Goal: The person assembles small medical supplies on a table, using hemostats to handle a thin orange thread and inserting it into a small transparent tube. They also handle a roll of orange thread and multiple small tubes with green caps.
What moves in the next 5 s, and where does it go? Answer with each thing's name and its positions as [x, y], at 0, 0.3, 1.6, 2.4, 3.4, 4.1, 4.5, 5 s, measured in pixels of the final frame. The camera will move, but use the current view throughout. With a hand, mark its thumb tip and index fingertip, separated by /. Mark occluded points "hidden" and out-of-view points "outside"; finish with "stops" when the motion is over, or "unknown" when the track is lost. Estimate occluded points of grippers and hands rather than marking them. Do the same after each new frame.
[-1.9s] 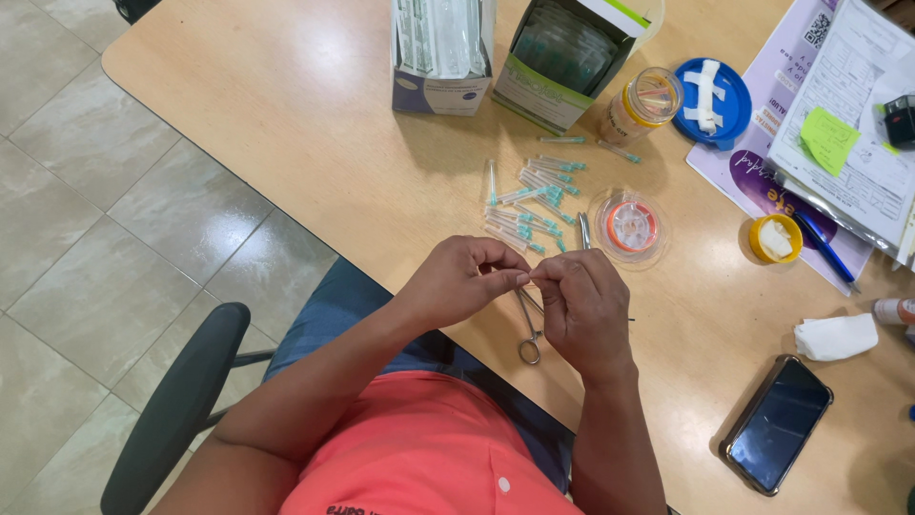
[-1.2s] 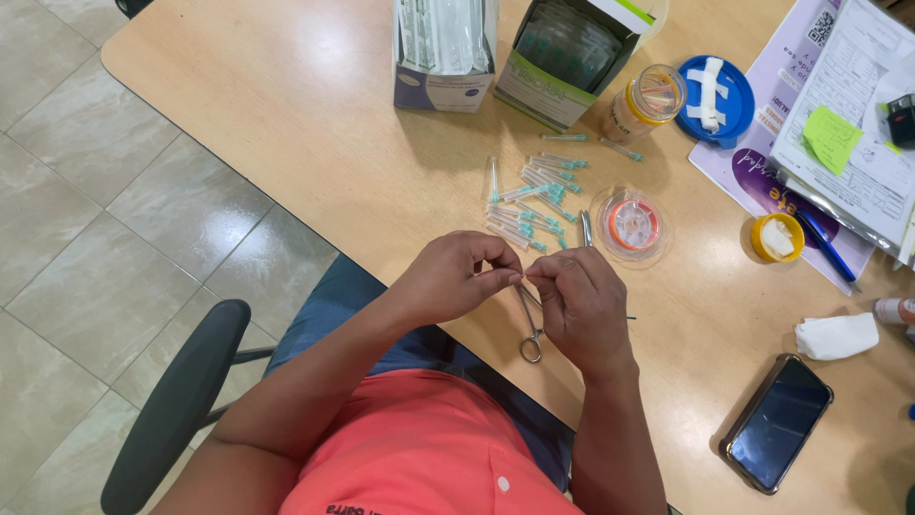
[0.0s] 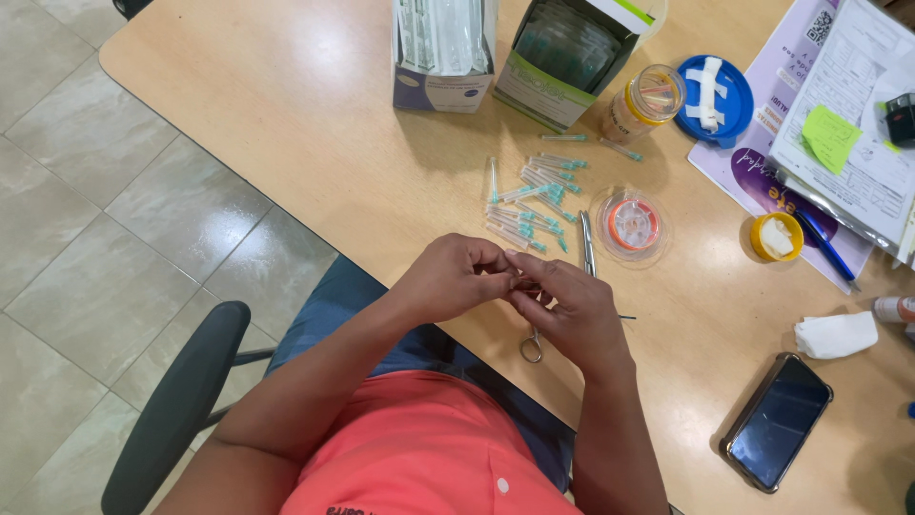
small clear tube with orange thread: [515, 276] [513, 273] [584, 249] [560, 254] [536, 268] [539, 259] stops
left hand: [509, 282]/[509, 287] [507, 285]/[506, 290] [493, 231]/[498, 224] [513, 242]/[518, 237] [529, 267]/[532, 271] [526, 248]/[527, 248] [528, 253]/[528, 253] [530, 256]/[532, 254]
right hand: [512, 290]/[512, 260] [514, 285]/[510, 270] [597, 247]/[595, 249] [570, 252]/[572, 255] [544, 266]/[545, 270] [557, 261]/[555, 263] [552, 261]/[551, 263] [549, 260]/[548, 261]

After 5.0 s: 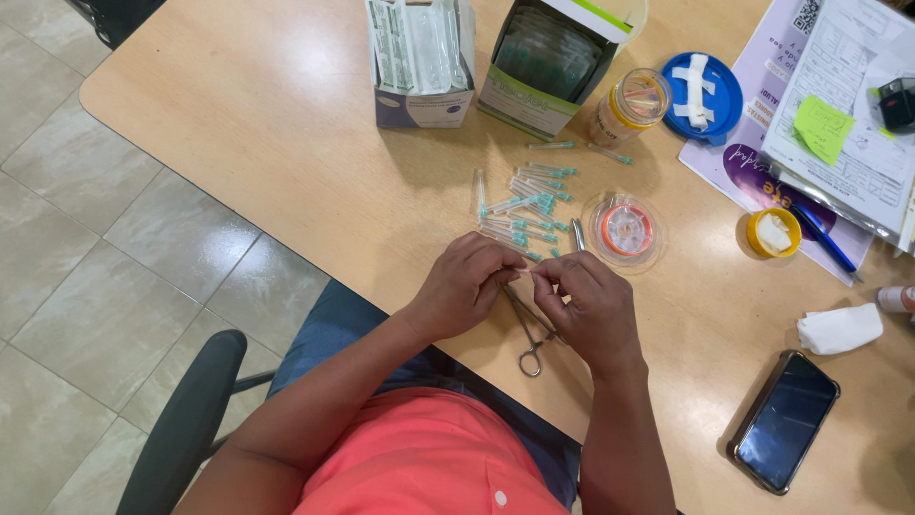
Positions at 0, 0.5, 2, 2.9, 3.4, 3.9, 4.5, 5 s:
small clear tube with orange thread: [525, 270] [523, 269] [515, 282] [508, 290] [508, 293] [509, 289] [509, 287] [507, 280]
left hand: [520, 267]/[522, 266] [519, 268]/[521, 262] [512, 276]/[515, 284] [504, 297]/[504, 306] [504, 298]/[505, 306] [505, 298]/[506, 304] [507, 296]/[510, 302] [502, 283]/[511, 295]
right hand: [540, 270]/[539, 272] [536, 269]/[528, 268] [517, 289]/[522, 255] [506, 302]/[508, 286] [506, 304]/[511, 287] [508, 298]/[511, 285] [510, 293]/[514, 284] [508, 288]/[509, 278]

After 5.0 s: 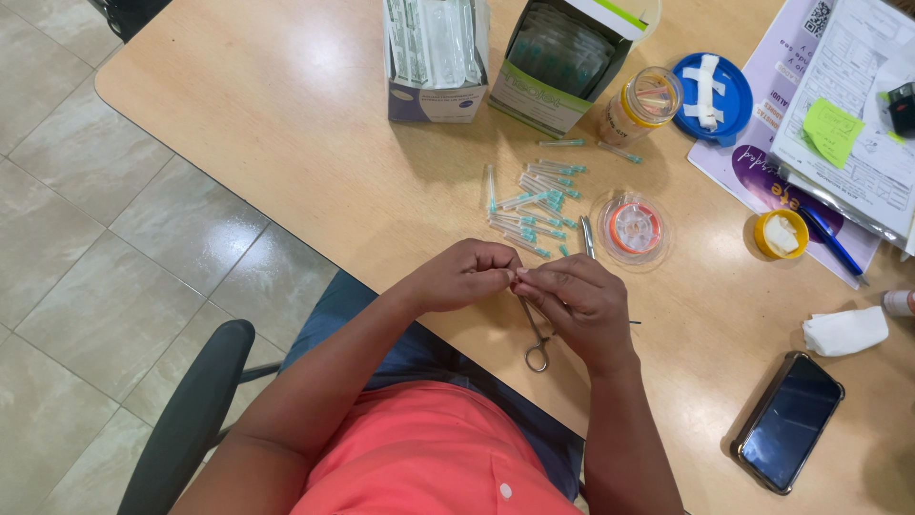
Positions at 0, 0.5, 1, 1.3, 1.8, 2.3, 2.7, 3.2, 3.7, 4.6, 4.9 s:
small clear tube with orange thread: [516, 275] [523, 266] [524, 265] [613, 189] [659, 91] hidden hidden hidden hidden hidden hidden
clear needle tube with green cap: [619, 152] [619, 152] [619, 152] [619, 152] [619, 152] [625, 152] [529, 255] [532, 273] [532, 265] [533, 250] [533, 250]
left hand: [511, 277]/[519, 290] [519, 269]/[527, 269] [519, 271]/[523, 269] [516, 249]/[526, 249] [512, 247]/[522, 259] [513, 247]/[522, 253] [524, 264]/[532, 248] [538, 278]/[520, 271] [516, 255]/[520, 246] [514, 258]/[511, 238] [519, 259]/[512, 239]
right hand: [518, 282]/[519, 272] [525, 264]/[532, 262] [526, 265]/[528, 254] [629, 208]/[641, 202] [675, 101]/[697, 91] [639, 164]/[641, 170] [535, 260]/[532, 255] [535, 262]/[549, 284] [599, 247]/[609, 246] [595, 235]/[649, 209] [612, 234]/[691, 203]

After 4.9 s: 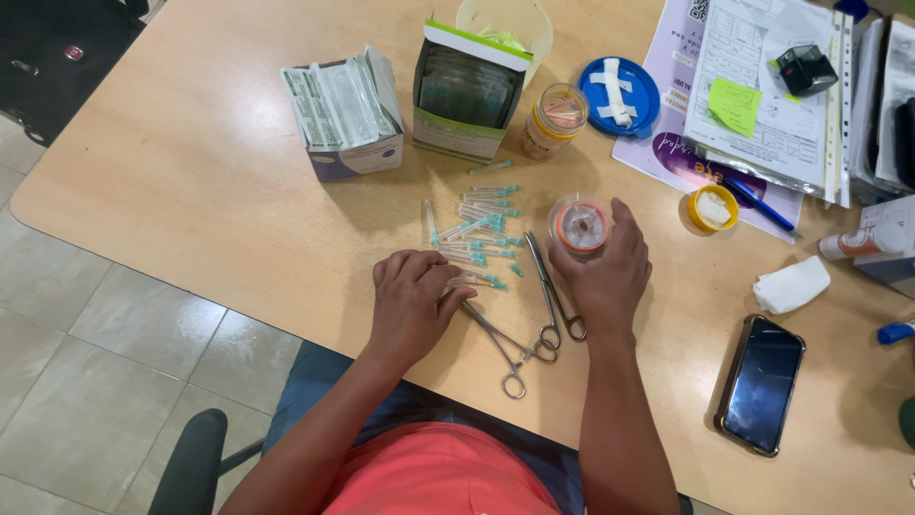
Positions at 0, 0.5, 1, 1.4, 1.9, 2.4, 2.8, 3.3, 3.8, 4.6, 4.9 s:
clear spool of orange thread: [580, 226] [510, 262] [499, 256] [500, 255] [532, 276] [522, 288] [524, 286] [514, 279] [528, 283] [536, 299] [533, 295]
left hand: [469, 290]/[458, 272] [469, 274]/[468, 252] [461, 276]/[469, 266] [459, 276]/[466, 264] [439, 275]/[444, 261] [471, 298]/[469, 280] [481, 306]/[475, 290] [476, 303]/[476, 307] [486, 313]/[458, 285] [483, 313]/[481, 308] [483, 332]/[478, 316]
right hand: [551, 246]/[616, 203] [486, 303]/[553, 244] [574, 264]/[582, 218] [528, 283]/[547, 229] [548, 288]/[568, 269] [538, 293]/[551, 272] [517, 275]/[525, 270] [548, 273]/[534, 259] [542, 286]/[541, 269] [510, 301]/[533, 283] [518, 303]/[533, 279]

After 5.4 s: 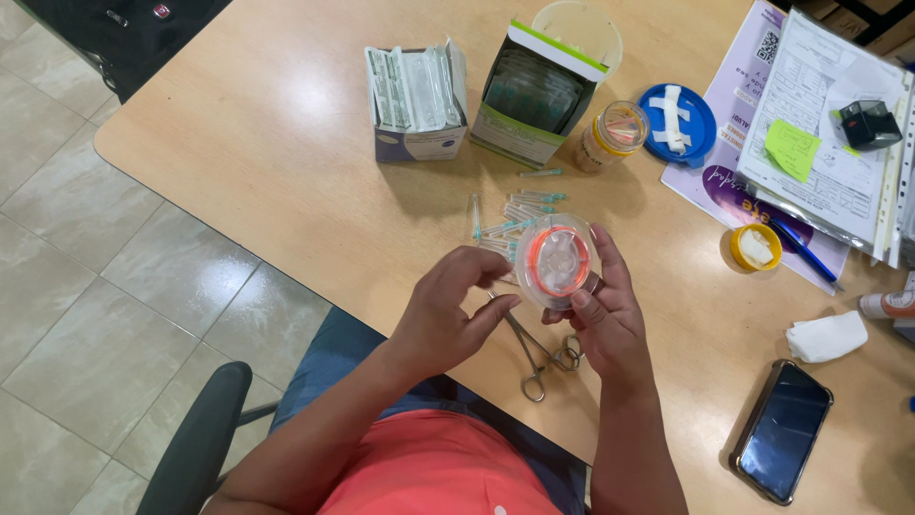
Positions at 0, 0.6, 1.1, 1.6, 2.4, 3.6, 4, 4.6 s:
clear spool of orange thread: [559, 262] [544, 280] [560, 281] [550, 270] [552, 271] [544, 299] [544, 307] [538, 292]
left hand: [517, 296]/[510, 266] [504, 297]/[512, 293] [493, 280]/[492, 262] [520, 294]/[505, 280] [520, 281]/[510, 262] [507, 296]/[511, 264] [506, 298]/[510, 283] [496, 281]/[480, 267]
right hand: [579, 293]/[597, 230] [579, 307]/[573, 244] [587, 307]/[601, 235] [562, 307]/[603, 247] [542, 307]/[602, 250] [560, 320]/[585, 249] [558, 331]/[574, 259] [553, 313]/[566, 275]

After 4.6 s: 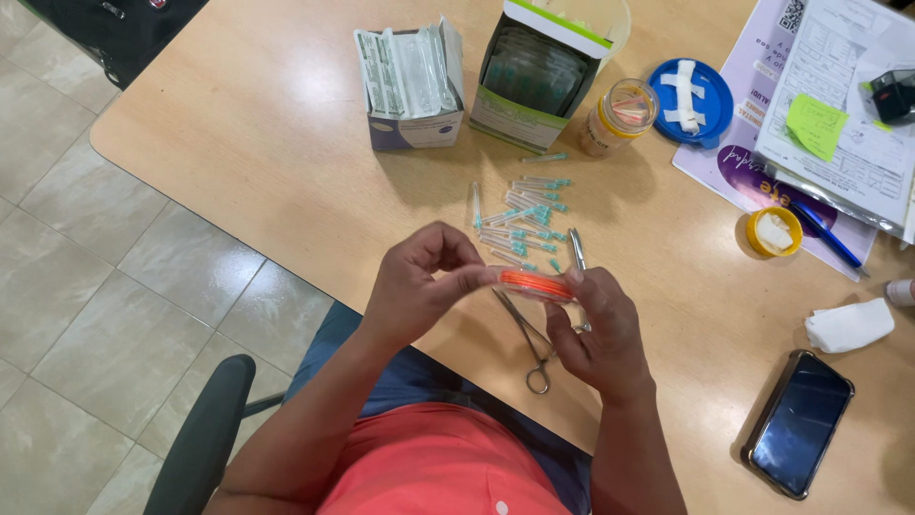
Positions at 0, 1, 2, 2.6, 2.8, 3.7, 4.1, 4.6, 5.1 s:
clear spool of orange thread: [538, 285] [548, 278] [547, 280] [542, 290] [550, 266] [556, 197] [540, 197] [531, 198] [528, 201]
steel hemostat: [535, 340] [535, 340] [535, 340] [535, 340] [535, 340] [533, 318] [531, 321] [548, 333] [573, 292]
left hand: [494, 274]/[477, 259] [521, 297]/[518, 291] [514, 287]/[505, 278] [515, 299]/[510, 305] [521, 293]/[481, 247] [540, 194]/[553, 181] [528, 183]/[542, 183] [522, 183]/[530, 182] [514, 182]/[524, 184]
right hand: [555, 306]/[567, 267] [577, 284]/[569, 266] [584, 284]/[566, 275] [570, 292]/[561, 279] [562, 290]/[593, 272] [546, 371]/[538, 339] [552, 376]/[552, 332] [561, 367]/[570, 343] [554, 329]/[592, 304]

